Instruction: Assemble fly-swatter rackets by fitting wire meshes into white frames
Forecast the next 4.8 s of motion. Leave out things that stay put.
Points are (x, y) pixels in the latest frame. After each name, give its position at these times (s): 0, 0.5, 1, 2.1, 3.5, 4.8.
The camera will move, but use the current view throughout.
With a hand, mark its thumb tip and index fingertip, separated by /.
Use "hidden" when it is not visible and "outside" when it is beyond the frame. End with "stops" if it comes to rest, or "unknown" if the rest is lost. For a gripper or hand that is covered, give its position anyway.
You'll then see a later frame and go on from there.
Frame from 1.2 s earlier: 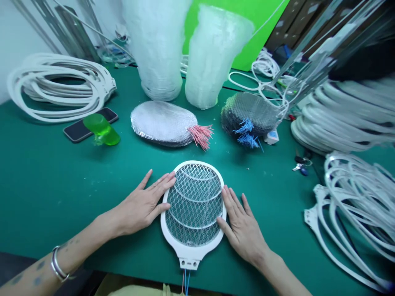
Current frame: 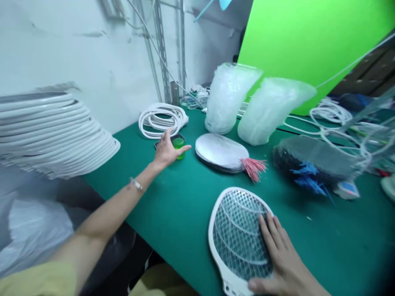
assembled white mesh racket head: (242, 236) (241, 226) (242, 231) (240, 236) (240, 232) hidden
small green glue bottle: (179, 147) (229, 249) (221, 248) (246, 180) (300, 255) outside
left hand: (189, 145)/(175, 132) outside/(250, 244) (225, 272)/(237, 236) (252, 191)/(255, 166) (311, 289)/(328, 247) outside/(261, 274)
right hand: (248, 273)/(260, 215) (248, 280)/(260, 214) (249, 283)/(260, 214) (251, 286)/(260, 215) (282, 243)/(268, 231) unknown

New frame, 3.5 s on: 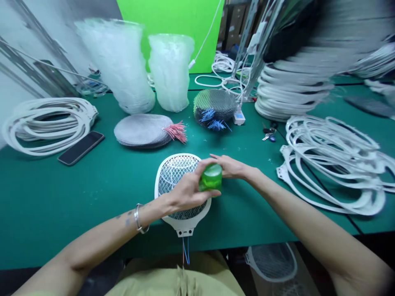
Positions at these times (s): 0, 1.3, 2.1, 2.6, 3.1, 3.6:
assembled white mesh racket head: (182, 189) hidden (184, 189) (184, 191) (189, 164) (171, 183)
small green glue bottle: (211, 178) (174, 237) (118, 192) (89, 165) stops
left hand: (218, 194)/(218, 163) (176, 246)/(179, 211) (140, 198)/(117, 169) (150, 198)/(145, 183) (129, 156)/(121, 132) (167, 167)/(178, 159)

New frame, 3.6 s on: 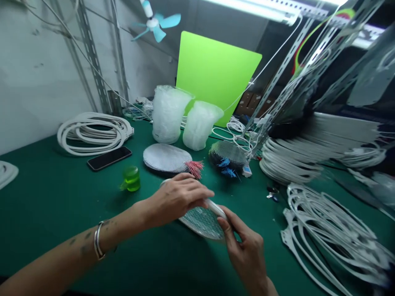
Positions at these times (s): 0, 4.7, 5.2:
white plastic racket frame: hidden (220, 234) (209, 242)
white plastic racket frame: hidden (242, 213) (248, 221)
left hand: (205, 200)/(210, 196) (160, 213)/(177, 225) (194, 275)/(207, 247)
right hand: (221, 220)/(216, 206) (263, 242)/(250, 215) (242, 254)/(235, 225)

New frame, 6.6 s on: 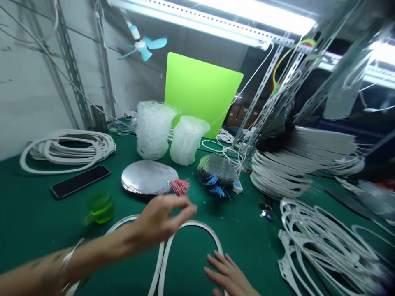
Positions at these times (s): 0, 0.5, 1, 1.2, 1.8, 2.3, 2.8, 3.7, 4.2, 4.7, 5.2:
white plastic racket frame: (192, 267) (193, 253) (193, 253) (193, 253) (193, 253) (193, 253) (193, 253) (193, 253) (194, 286) (187, 281) (187, 281)
wire mesh with blue lead: hidden hidden hidden hidden (220, 163) (223, 163) (226, 159) (224, 169) (215, 233) (207, 248) (193, 266)
left hand: (196, 211)/(197, 212) (216, 170)/(212, 169) (217, 169)/(214, 172) (218, 169)/(216, 173) (217, 151)/(214, 162) (223, 154)/(222, 156) (218, 156)/(216, 159) (211, 170)/(209, 171) outside (172, 279)/(173, 257) (168, 269)/(166, 259)

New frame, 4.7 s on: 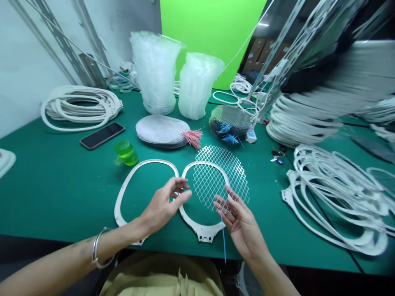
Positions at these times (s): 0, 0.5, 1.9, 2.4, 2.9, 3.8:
wire mesh with blue lead: (221, 178) (210, 189) (209, 196) stops
left hand: (194, 194)/(193, 183) (190, 189)/(187, 186) (205, 199)/(204, 180) (201, 202)/(203, 182) (202, 217)/(207, 194) (209, 259)/(211, 259)
right hand: (226, 197)/(226, 187) (212, 205)/(216, 195) (208, 209)/(211, 207) (226, 236)/(220, 238) (201, 223)/(199, 195) (202, 231)/(198, 194)

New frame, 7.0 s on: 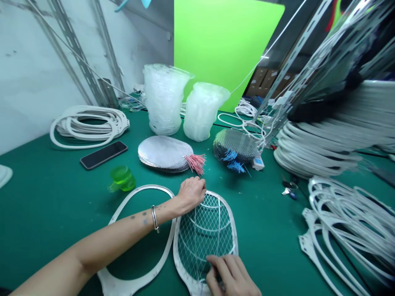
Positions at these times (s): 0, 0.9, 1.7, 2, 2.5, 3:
left hand: (204, 189)/(203, 190) (204, 190)/(204, 191) (206, 190)/(205, 190) (206, 190)/(204, 190) (211, 192)/(205, 188) (188, 281)/(194, 285)

